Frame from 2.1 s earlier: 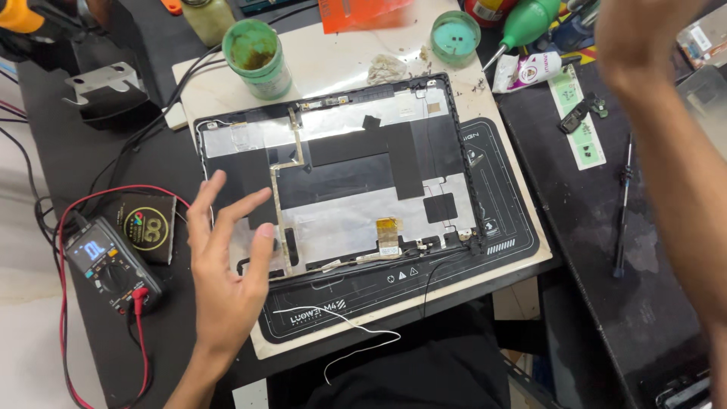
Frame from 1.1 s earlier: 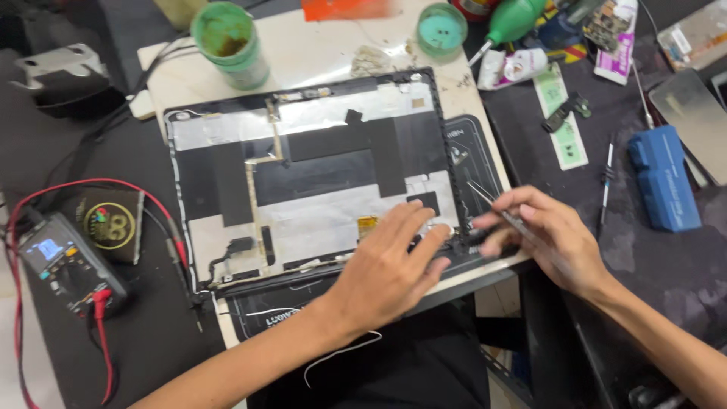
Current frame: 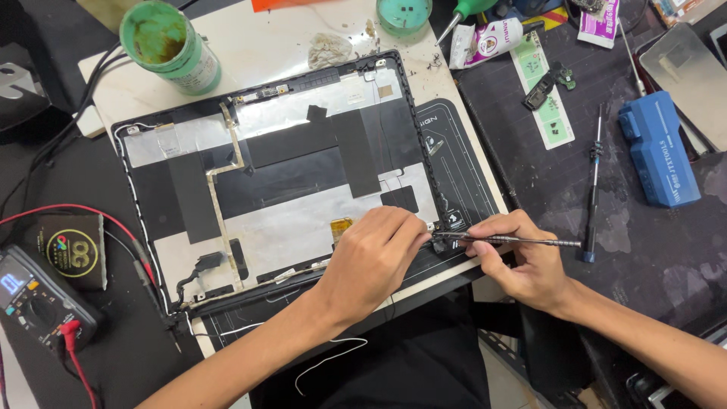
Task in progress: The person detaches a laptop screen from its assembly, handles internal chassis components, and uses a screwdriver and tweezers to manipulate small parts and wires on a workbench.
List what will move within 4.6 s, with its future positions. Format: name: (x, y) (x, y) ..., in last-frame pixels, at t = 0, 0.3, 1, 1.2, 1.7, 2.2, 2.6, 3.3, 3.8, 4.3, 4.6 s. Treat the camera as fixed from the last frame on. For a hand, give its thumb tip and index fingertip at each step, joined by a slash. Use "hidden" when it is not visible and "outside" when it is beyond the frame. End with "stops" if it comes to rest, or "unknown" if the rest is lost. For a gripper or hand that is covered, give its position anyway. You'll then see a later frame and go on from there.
metal tweezers: (508, 239) (505, 239) (505, 233) (506, 231) (510, 221) (527, 219) (518, 215) (516, 220) (524, 214) (537, 197) (508, 222)
thin black antenna wire: (393, 304) (393, 304) (394, 306) (394, 307) (405, 307) (403, 303) (410, 303) (411, 299) (417, 301) (411, 250) (387, 226)
left hand: (426, 238)/(417, 233) (423, 234)/(415, 230) (429, 242)/(425, 226) (424, 240)/(425, 227) (417, 237)/(427, 220) (424, 236)/(430, 222) (438, 227)/(433, 221) (439, 226)/(436, 216) (451, 225)/(441, 216) (447, 219)/(443, 208) (415, 194)/(424, 195)
right hand: (479, 249)/(480, 230) (477, 248)/(478, 230) (479, 240)/(476, 226) (479, 238)/(474, 224) (484, 229)/(477, 217) (497, 226)/(495, 214) (491, 230)/(486, 216) (493, 231)/(481, 217) (495, 225)/(488, 215) (513, 210)/(507, 201) (492, 233)/(483, 224)

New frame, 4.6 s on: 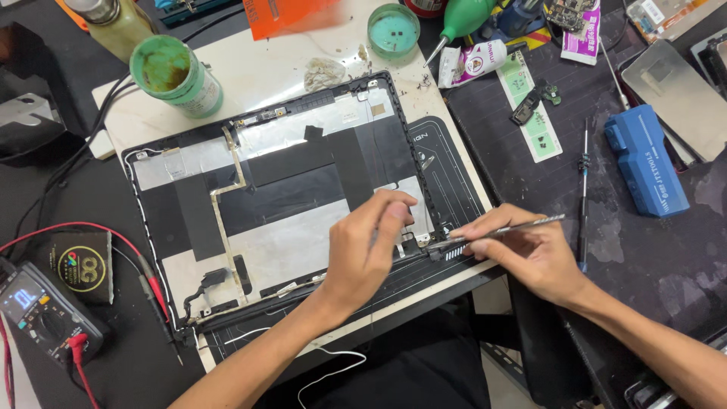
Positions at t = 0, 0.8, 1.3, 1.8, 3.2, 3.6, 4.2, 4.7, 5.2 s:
black laptop lid with silver foil lining: (281, 199) (285, 220) (284, 221) (284, 221) (284, 221) (290, 226) (288, 230) (289, 235) (284, 234)
metal tweezers: (495, 232) (496, 258) (522, 211) (505, 219) (490, 225) (481, 221) (484, 241) (497, 243) (521, 216)
thin black antenna wire: (375, 236) (388, 300) (382, 278) (374, 273) (389, 270) (403, 262) (412, 266) (425, 261) (432, 263)
left hand: (401, 206)/(410, 206) (412, 261)/(429, 249) (418, 246)/(416, 239) (411, 241)/(410, 234) (406, 233)/(408, 218) (393, 228)/(404, 211) (406, 242)/(413, 218) (421, 212)/(416, 195) (420, 207)/(416, 193)
right hand: (480, 243)/(472, 234) (481, 275)/(473, 267) (502, 228)/(499, 214) (483, 230)/(480, 216) (481, 224)/(471, 220) (473, 223)/(461, 218) (473, 240)/(461, 235) (478, 240)/(473, 232) (493, 220)/(503, 203)

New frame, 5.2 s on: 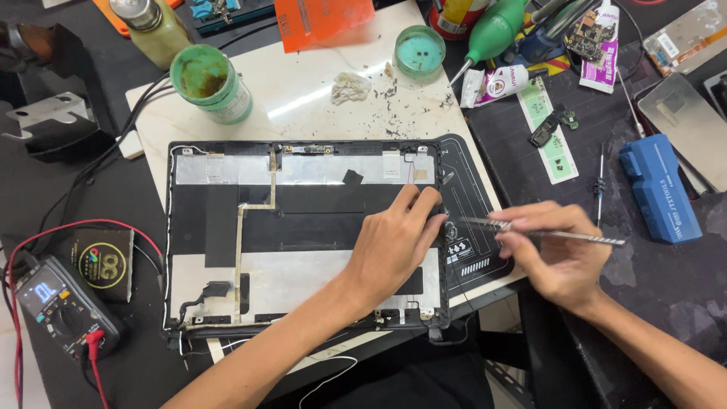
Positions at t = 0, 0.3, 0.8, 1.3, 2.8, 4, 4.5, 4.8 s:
metal tweezers: (537, 231) (521, 206) (507, 212) (502, 215) (499, 183) (534, 161) (516, 151) (513, 148)
thin black antenna wire: (448, 273) (453, 275) (450, 274) (446, 272) (428, 259) (408, 271) stops
left hand: (438, 217)/(434, 203) (421, 225)/(441, 209) (421, 217)/(427, 206) (431, 225)/(441, 209) (427, 220)/(425, 216) (431, 248)/(428, 237) (432, 245)/(429, 234) (434, 240)/(433, 228)
right hand: (509, 234)/(519, 217) (502, 213)/(506, 198) (492, 217)/(488, 204) (492, 215)/(484, 206) (483, 188)/(479, 177) (519, 167)/(520, 158) (502, 159)/(503, 151) (504, 155)/(502, 146)

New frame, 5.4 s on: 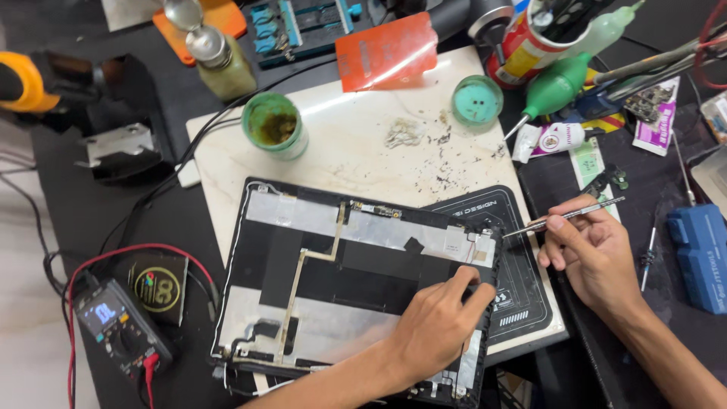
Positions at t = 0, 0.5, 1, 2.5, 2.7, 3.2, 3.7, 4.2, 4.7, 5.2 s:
black laptop lid with silver foil lining: (356, 293) (342, 303) (309, 337) (277, 323) (278, 323) (287, 321) (294, 317) (296, 318) (305, 312) (309, 312)
metal tweezers: (563, 217) (535, 208) hidden (264, 345) (268, 339) (268, 340) (255, 338) (254, 369) (277, 341) (282, 333)
thin white antenna wire: (283, 392) (283, 392) (283, 392) (283, 392) (283, 392) (283, 392) (283, 392) (270, 394) (261, 404) outside
left hand: (473, 310)/(483, 294) (455, 326)/(476, 297) (220, 357)/(214, 344) (153, 369)/(150, 357) (155, 370)/(151, 358) (159, 372)/(155, 359) (160, 370)/(155, 357) (161, 376)/(157, 361) (180, 377)/(169, 372) (196, 384)/(183, 373)

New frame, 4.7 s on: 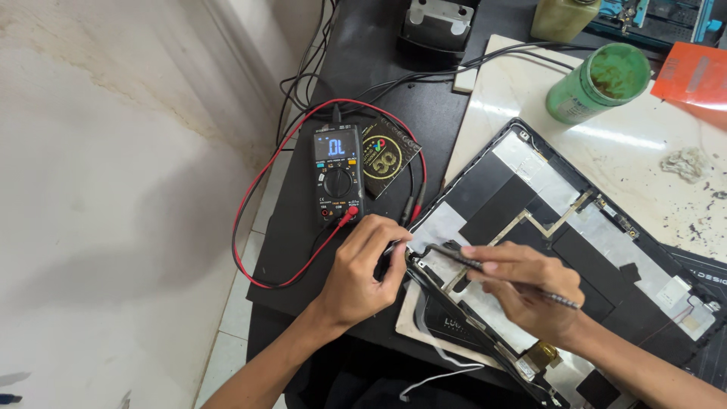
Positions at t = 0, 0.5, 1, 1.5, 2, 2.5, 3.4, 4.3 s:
metal tweezers: (505, 276) (503, 272) (505, 271) (518, 237) (479, 249) (467, 260) (478, 260) (499, 234)
thin white antenna wire: (420, 312) (407, 308) (405, 305) (392, 307) (363, 303) (362, 305) (388, 306) (386, 303)
left hand: (400, 246)/(406, 236) (422, 261)/(422, 246) (423, 264)/(419, 257) (408, 253)/(402, 252) (378, 231)/(375, 205) (384, 237)/(386, 214) (415, 256)/(399, 216) (408, 251)/(416, 238)
right hand: (479, 276)/(493, 263) (486, 275)/(496, 263) (495, 278)/(502, 269) (501, 248)/(512, 234) (462, 261)/(472, 246) (449, 267)/(453, 256) (456, 266)/(464, 255) (483, 242)/(491, 230)

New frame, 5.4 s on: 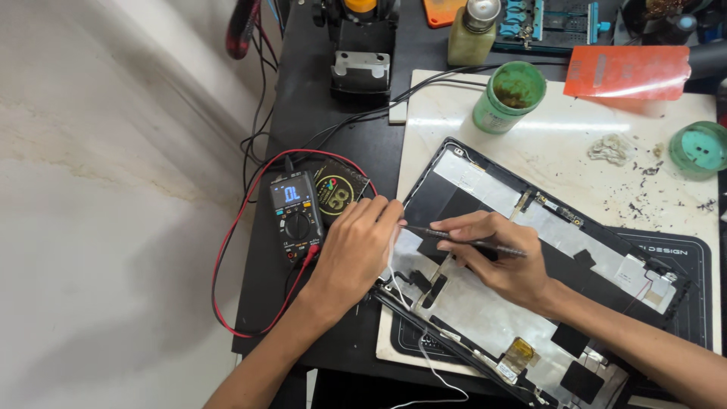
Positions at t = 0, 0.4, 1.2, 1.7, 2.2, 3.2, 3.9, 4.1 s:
black laptop lid with silver foil lining: (526, 273) (526, 271) (528, 271) (525, 276) (541, 302) stops
metal tweezers: (466, 241) (467, 226) (472, 226) (498, 247) (481, 259) (486, 269) (487, 240) (486, 242)
thin white antenna wire: (398, 290) (376, 288) (380, 297) (382, 304) (380, 324) (409, 327) (381, 316) (380, 316)
left hand: (400, 227)/(396, 215) (393, 224)/(386, 222) (397, 230)/(390, 214) (403, 239)/(400, 222) (414, 266)/(404, 255) (418, 256)/(412, 231) (425, 240)/(417, 234) (428, 240)/(420, 233)
right hand: (453, 246)/(460, 236) (453, 233)/(459, 224) (455, 230)/(461, 223) (480, 253)/(487, 242) (471, 270)/(471, 254) (470, 271)/(478, 265) (476, 247)/(474, 233) (476, 246)/(475, 235)

